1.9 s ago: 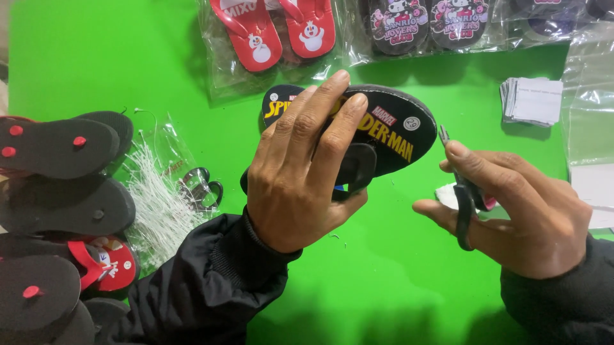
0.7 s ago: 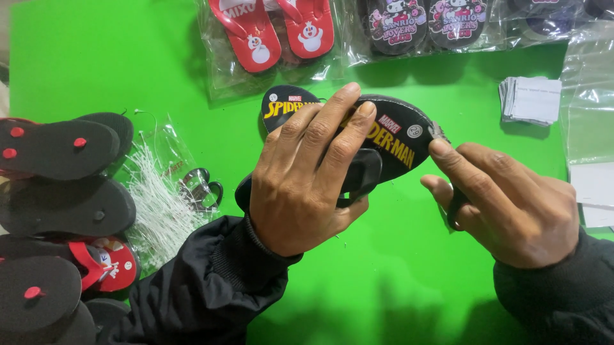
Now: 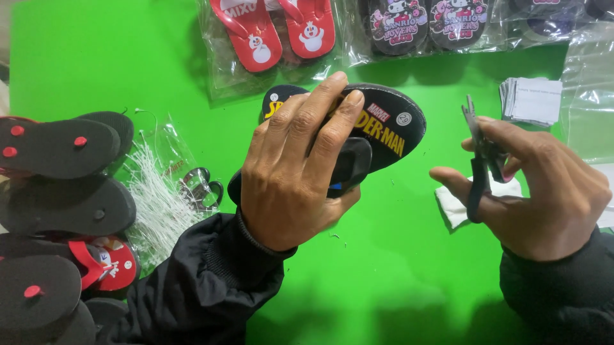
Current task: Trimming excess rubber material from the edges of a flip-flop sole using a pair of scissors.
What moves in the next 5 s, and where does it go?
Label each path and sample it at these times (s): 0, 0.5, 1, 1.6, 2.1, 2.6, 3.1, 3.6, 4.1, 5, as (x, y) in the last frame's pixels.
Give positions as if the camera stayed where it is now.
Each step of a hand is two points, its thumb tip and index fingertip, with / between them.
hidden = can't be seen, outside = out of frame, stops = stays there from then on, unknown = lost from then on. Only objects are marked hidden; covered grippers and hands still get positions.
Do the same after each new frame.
black Spider-Man flip-flop: (334, 146) (331, 141) (332, 147) (334, 157) (330, 157) (325, 162) (320, 161) (318, 163) (316, 164) (313, 170)
black scissors with pink-lined handles: (481, 155) (475, 160) (455, 169) (446, 169) (445, 168) (439, 171) (436, 174) (434, 177) (432, 179) (434, 182)
left hand: (350, 160)/(356, 99) (350, 162)/(350, 96) (353, 164)/(359, 104) (353, 180)/(363, 108) (347, 178)/(362, 107) (341, 181)/(367, 116) (337, 188)/(362, 116) (335, 190)/(366, 118) (337, 191)/(367, 120) (335, 186)/(375, 134)
right hand: (441, 174)/(486, 128) (440, 182)/(472, 129) (420, 182)/(453, 132) (416, 175)/(446, 135) (416, 175)/(443, 140) (414, 176)/(435, 145) (409, 183)/(431, 144) (411, 187)/(430, 153) (403, 192)/(425, 154) (411, 187)/(430, 161)

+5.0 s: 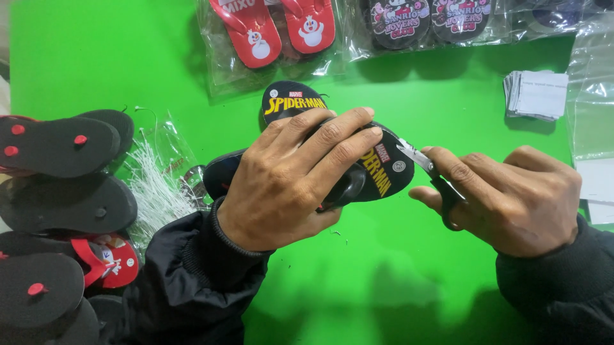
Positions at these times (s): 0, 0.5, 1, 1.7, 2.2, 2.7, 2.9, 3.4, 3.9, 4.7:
black Spider-Man flip-flop: (313, 168) (312, 169) (310, 170) (312, 178) (312, 180) (316, 182) (322, 170) (316, 172) (314, 178) (322, 150)
black scissors with pink-lined handles: (436, 179) (435, 180) (434, 183) (433, 189) (433, 192) (436, 193) (437, 185) (434, 188) (433, 190) (447, 184)
left hand: (335, 183)/(375, 131) (335, 182)/(379, 138) (332, 186)/(378, 142) (336, 183)/(386, 152) (334, 192)/(390, 158) (336, 200)/(395, 161) (342, 200)/(377, 130) (343, 189)/(375, 132) (348, 194)/(374, 141) (342, 171)/(357, 100)
right hand: (412, 184)/(432, 157) (412, 189)/(431, 161) (413, 190)/(427, 161) (406, 207)/(423, 166) (409, 205)/(423, 169) (414, 205)/(426, 169) (414, 203)/(430, 167) (409, 219)/(426, 164) (410, 205)/(425, 167) (410, 209)/(441, 157)

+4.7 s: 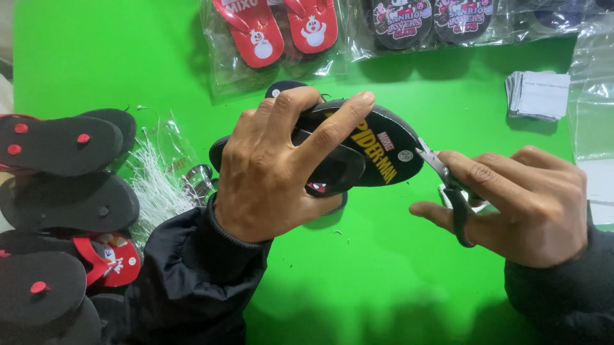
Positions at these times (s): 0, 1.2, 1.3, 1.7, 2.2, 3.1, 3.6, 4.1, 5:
black Spider-Man flip-flop: (324, 149) (325, 158) stops
left hand: (344, 171)/(360, 100) (343, 187)/(357, 97) (344, 189)/(356, 98) (347, 181)/(360, 98) (343, 191)/(360, 101) stops
right hand: (412, 209)/(443, 157) (419, 185)/(443, 149) (420, 184)/(443, 150) (414, 193)/(441, 151) (415, 190)/(443, 154) (414, 188)/(443, 152) (415, 187)/(440, 151) (417, 182)/(442, 155) (422, 184)/(444, 154)

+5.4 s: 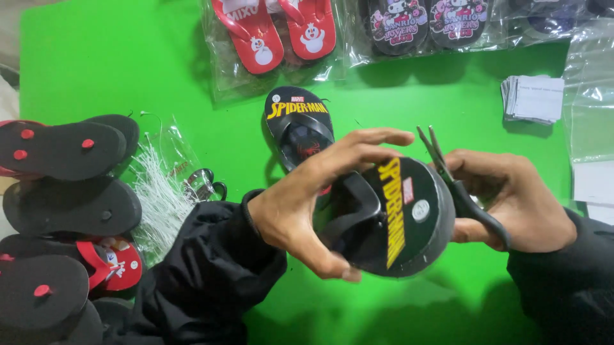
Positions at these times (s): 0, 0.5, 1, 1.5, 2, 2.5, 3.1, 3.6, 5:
black Spider-Man flip-flop: (376, 217) (395, 261) (348, 183) (362, 179) (385, 185) (336, 147) (336, 152) (333, 159) (329, 164)
black scissors with pink-lined handles: (457, 190) (469, 236) (410, 157) (393, 143) (432, 175) (445, 177) (439, 170) (438, 171) (436, 180)
left hand: (351, 271)/(399, 160) (349, 324)/(431, 203) (348, 224)/(383, 123) (371, 194)/(386, 127) (391, 222)/(382, 125) (363, 173)/(338, 78) (366, 174)/(348, 91) (362, 178)/(351, 97) (356, 188)/(357, 105)
right hand: (441, 237)/(423, 192) (484, 268)/(420, 216) (473, 167)/(476, 146) (410, 175)/(415, 154) (427, 170)/(434, 134) (421, 195)/(448, 158) (415, 179)/(442, 146) (416, 185)/(438, 145) (414, 199)/(434, 162)

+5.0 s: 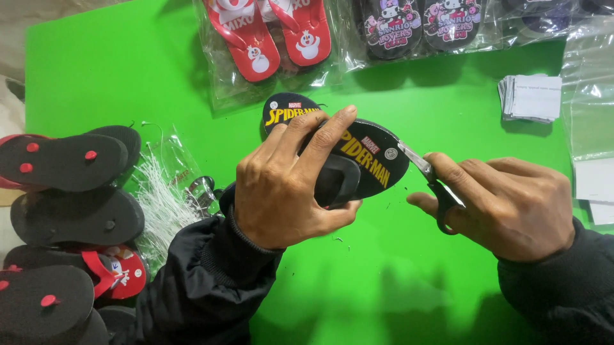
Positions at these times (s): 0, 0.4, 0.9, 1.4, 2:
black Spider-Man flip-flop: (325, 171) (326, 171) (322, 174) (311, 179) (308, 184)
black scissors with pink-lined handles: (434, 182) (432, 179) (430, 186) (426, 192) (425, 192)
left hand: (353, 193)/(350, 112) (353, 196)/(348, 111) (350, 196)/(357, 118) (342, 205)/(355, 123) (337, 212)/(361, 133)
right hand: (413, 202)/(431, 164) (411, 193)/(430, 164) (410, 201)/(428, 168) (405, 208)/(422, 174) (406, 208)/(421, 176)

